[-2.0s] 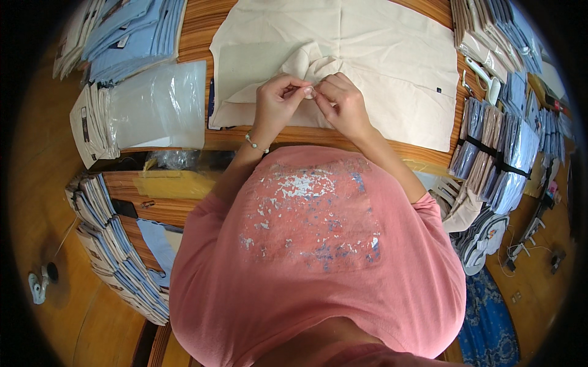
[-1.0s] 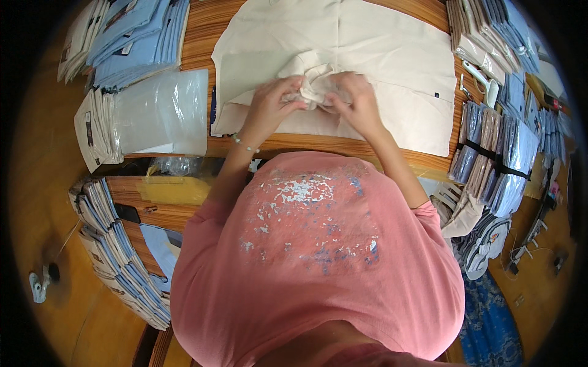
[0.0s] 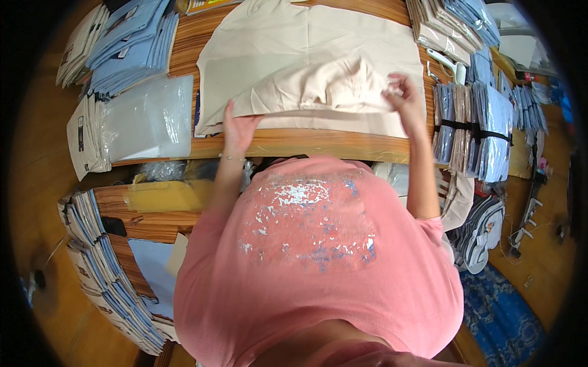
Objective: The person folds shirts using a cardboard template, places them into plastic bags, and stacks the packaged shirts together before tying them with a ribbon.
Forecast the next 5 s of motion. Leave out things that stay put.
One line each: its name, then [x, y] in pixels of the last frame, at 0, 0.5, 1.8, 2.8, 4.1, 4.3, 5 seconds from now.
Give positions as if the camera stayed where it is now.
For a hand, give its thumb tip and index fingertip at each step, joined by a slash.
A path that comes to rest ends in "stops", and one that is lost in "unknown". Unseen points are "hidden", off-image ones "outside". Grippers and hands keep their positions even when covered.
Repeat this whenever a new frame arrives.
cream shirt: [311, 78] [317, 81] [327, 89] [306, 93] [307, 88] [298, 88] [312, 90]
left hand: [233, 100]/[249, 94] [208, 116]/[214, 110] [293, 101]/[291, 83] [293, 123]/[297, 114] [338, 131]/[332, 123] [340, 145]/[336, 135] [260, 95]/[261, 95]
right hand: [381, 92]/[386, 76] [375, 117]/[374, 103] [430, 119]/[428, 112] [318, 31]/[315, 23] [287, 95]/[278, 94] [288, 107]/[278, 103] [291, 105]/[277, 104]

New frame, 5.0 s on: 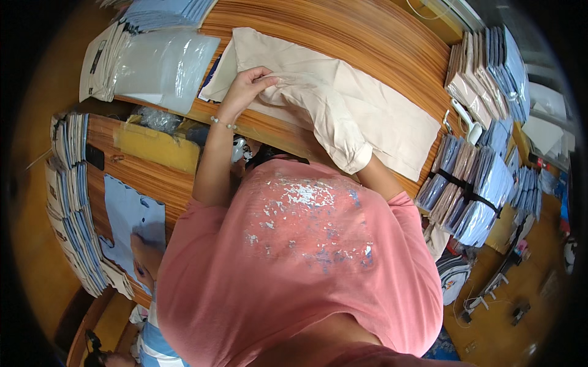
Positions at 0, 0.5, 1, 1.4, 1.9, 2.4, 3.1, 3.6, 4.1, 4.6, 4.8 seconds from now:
cream shirt: [326, 95] [315, 93] [329, 101] [315, 95] [309, 90] [323, 94] [312, 92] [310, 92] [318, 98] stops
left hand: [276, 81]/[277, 82] [276, 81]/[274, 82] [290, 91]/[287, 91] [277, 89]/[273, 87] [278, 80]/[276, 76] [278, 76]/[277, 73] [278, 84]/[276, 82] [279, 82]/[284, 83] [307, 82]/[309, 77] [302, 78]/[305, 80] [300, 79]/[307, 79]
right hand: [300, 100]/[288, 95] [294, 103]/[280, 97] [315, 123]/[300, 112] [287, 105]/[278, 94] [284, 97]/[279, 91] [303, 120]/[300, 97] [344, 115]/[335, 97] [355, 103]/[355, 98] [315, 84]/[318, 79] [309, 84]/[307, 82] [314, 84]/[311, 81]

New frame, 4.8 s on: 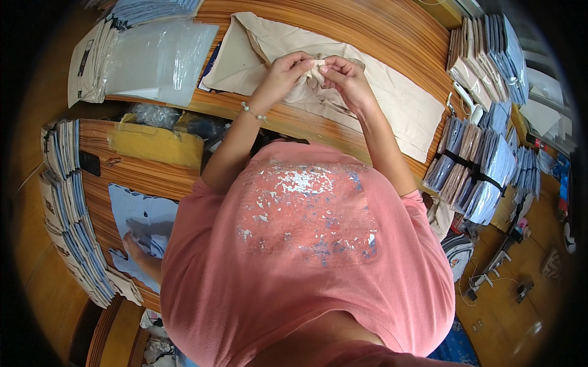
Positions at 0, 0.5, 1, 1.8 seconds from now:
left hand: [309, 63]/[316, 63] [305, 71]/[307, 60] [304, 76]/[306, 70] [306, 80]/[304, 74]
right hand: [324, 68]/[321, 65] [314, 74]/[315, 72] [311, 78]/[311, 76] [314, 82]/[315, 79]

